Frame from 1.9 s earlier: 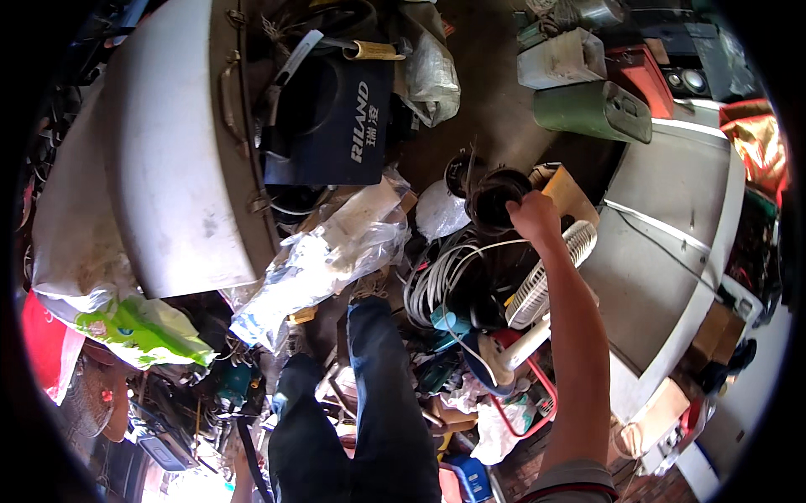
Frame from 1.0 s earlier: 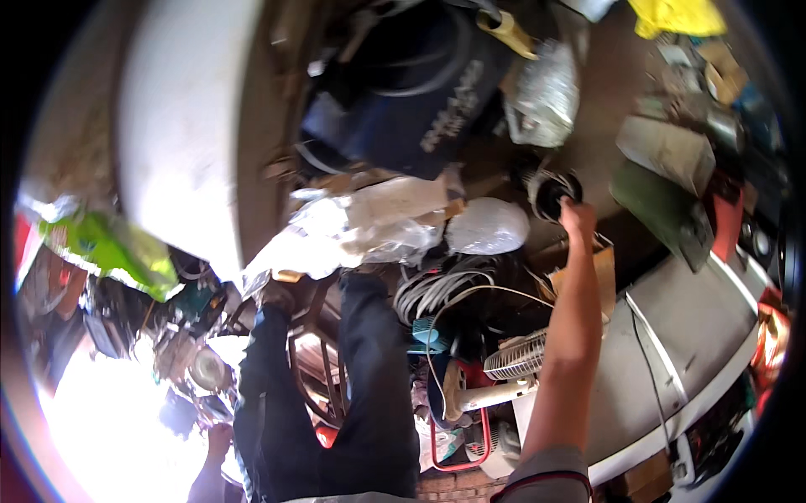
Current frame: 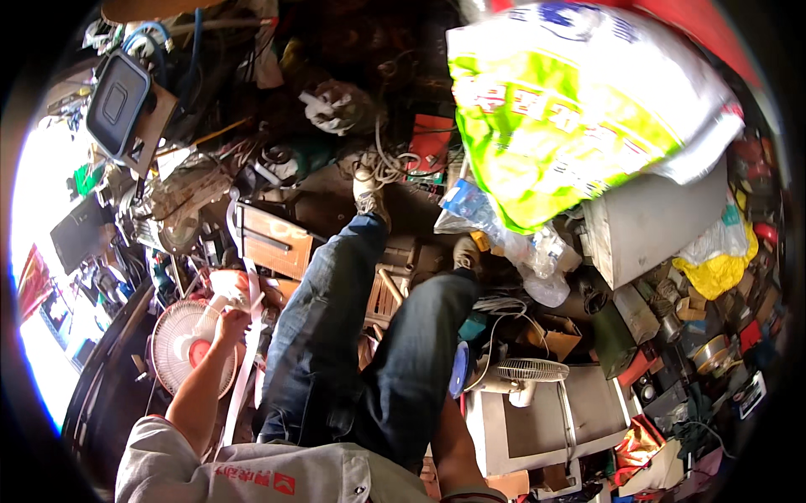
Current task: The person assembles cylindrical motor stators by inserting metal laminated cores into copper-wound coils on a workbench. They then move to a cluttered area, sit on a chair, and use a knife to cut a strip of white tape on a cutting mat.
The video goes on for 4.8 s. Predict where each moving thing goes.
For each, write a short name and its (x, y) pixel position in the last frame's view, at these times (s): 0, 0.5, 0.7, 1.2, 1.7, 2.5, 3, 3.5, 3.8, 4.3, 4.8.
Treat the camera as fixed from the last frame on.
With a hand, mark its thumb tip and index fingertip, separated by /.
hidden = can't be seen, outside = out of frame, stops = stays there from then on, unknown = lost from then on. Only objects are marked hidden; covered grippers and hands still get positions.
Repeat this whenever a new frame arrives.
short narrow white paper strip: hidden hidden hidden (316, 370) (318, 368) (286, 241) (299, 234) (320, 216) (329, 240) (320, 220) (315, 223)
paper cutter blade arm with black handle: (315, 236) (315, 236) (315, 236) (315, 236) (315, 236) (320, 231) (317, 232) (317, 232) (313, 238) (327, 223) (328, 222)
left hand: (248, 316)/(249, 321) (267, 333)/(269, 335) (282, 346)/(283, 349) (312, 382)/(312, 385) (318, 379)/(321, 380) (286, 253)/(289, 253) (292, 244)/(293, 242) (307, 237)/(293, 229) (311, 238)/(297, 228) (303, 235)/(295, 227) (310, 240)/(305, 232)
right hand: (423, 352)/(426, 355) (449, 357)/(459, 356) (476, 362)/(481, 363) (493, 342)/(496, 345) (506, 316)/(507, 320) (325, 230)/(333, 218) (294, 223)/(298, 216) (323, 214)/(327, 214) (328, 235)/(332, 235) (321, 214)/(325, 212) (321, 213)/(326, 211)

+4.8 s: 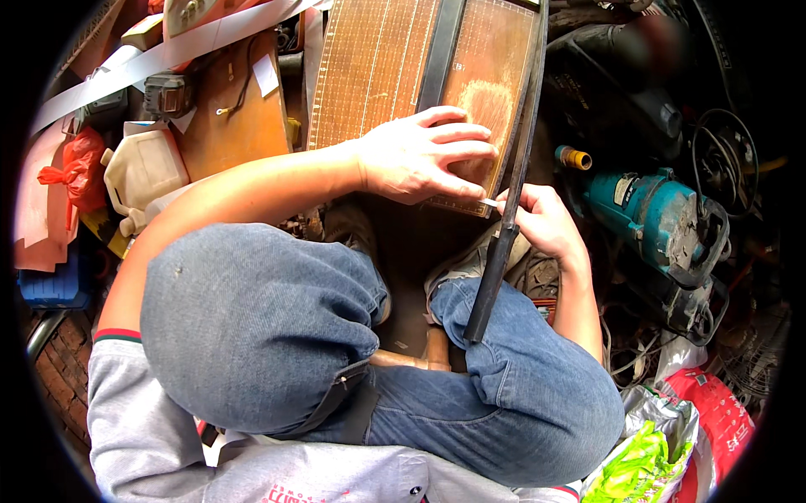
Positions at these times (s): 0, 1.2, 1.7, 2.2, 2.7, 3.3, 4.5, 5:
short narrow white paper strip: (491, 202) (488, 202) (488, 201) (592, 217) (548, 300) (645, 150) hidden hidden
long white tape strip: (164, 57) (164, 57) (164, 57) (164, 57) (138, 65) hidden (253, 52) outside
left hand: (443, 188)/(485, 194) (448, 198)/(479, 201) (448, 196)/(482, 199) (408, 104)/(436, 79) (316, 2)/outside (152, 24)/(149, 27) (118, 56)/(116, 56) outside
right hand: (506, 207)/(506, 214) (496, 204)/(494, 207) (502, 205)/(499, 210) (612, 247)/(607, 238) (597, 352)/(605, 344) (648, 182)/(649, 159) (592, 287)/(595, 264) (567, 245)/(569, 251)

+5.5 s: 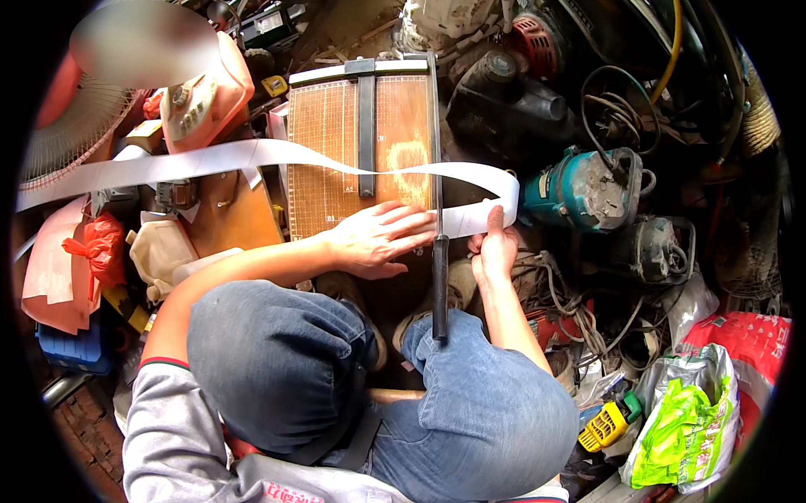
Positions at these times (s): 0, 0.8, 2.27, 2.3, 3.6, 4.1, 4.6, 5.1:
long white tape strip: (283, 152) (304, 156) (297, 149) stops
left hand: (400, 260)/(433, 232) (397, 246)/(424, 227) (398, 217)/(428, 196) stops
right hand: (500, 205)/(486, 205) (433, 239)/(439, 222) (453, 195)/(447, 193) stops

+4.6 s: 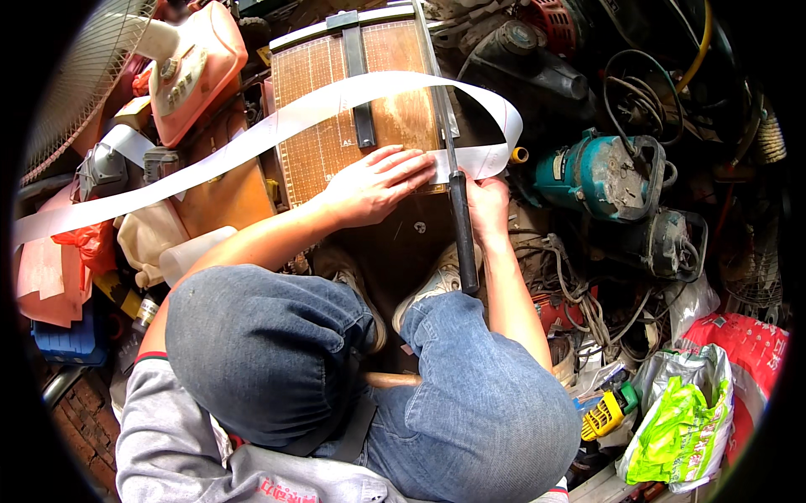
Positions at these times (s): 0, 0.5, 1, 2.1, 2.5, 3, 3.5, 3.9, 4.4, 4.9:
small square white tape piece: hidden hidden hidden hidden hidden hidden hidden (432, 175) (447, 131) hidden
right hand: (459, 167)/(454, 165) (461, 167)/(455, 166) (460, 167)/(456, 164) (461, 167)/(455, 166) (462, 167)/(456, 165) (460, 215)/(494, 177) (444, 207)/(466, 167) (449, 213)/(467, 173) (536, 252)/(535, 199) (687, 452)/(687, 424)

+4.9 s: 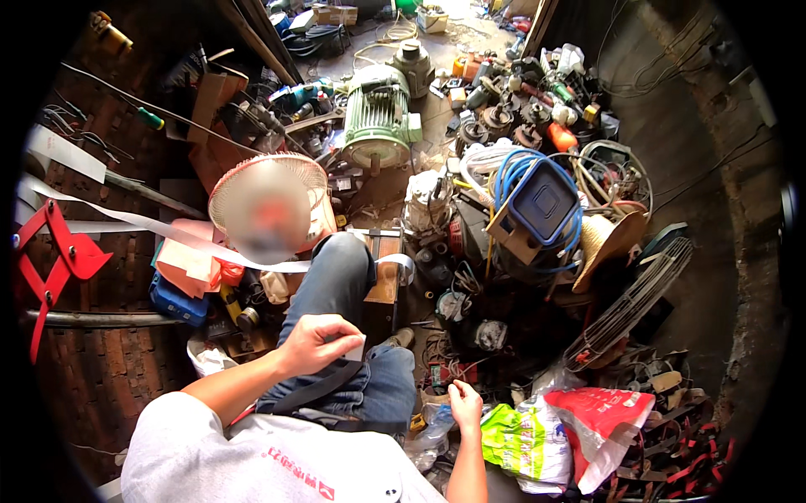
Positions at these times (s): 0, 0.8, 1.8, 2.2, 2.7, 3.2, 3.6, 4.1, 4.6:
small square white tape piece: (355, 350) (335, 123) (373, 32) outside outside outside outside outside outside
left hand: (359, 342)/(359, 340) (336, 118)/(335, 123) (369, 27)/(369, 31) outside outside outside outside outside outside
right hand: (450, 386)/(455, 380) (453, 208)/(462, 210) (479, 38)/(480, 42) outside outside outside outside outside outside

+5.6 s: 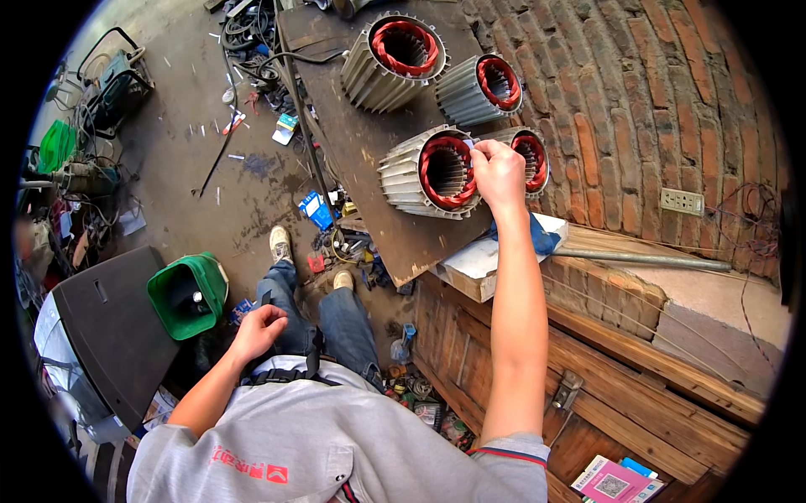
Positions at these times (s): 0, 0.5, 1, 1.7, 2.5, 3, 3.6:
left hand: (284, 322)/(284, 318) (295, 327)/(294, 322) (314, 330)/(312, 326) (241, 293)/(242, 293) (334, 401)/(335, 400) (399, 421)/(401, 416) (406, 447)/(406, 443)
right hand: (477, 149)/(478, 147) (477, 149)/(472, 139) (474, 143)/(469, 131) (503, 149)/(501, 140) (474, 90)/(469, 67) (363, 410)/(355, 405) (327, 487)/(322, 483)

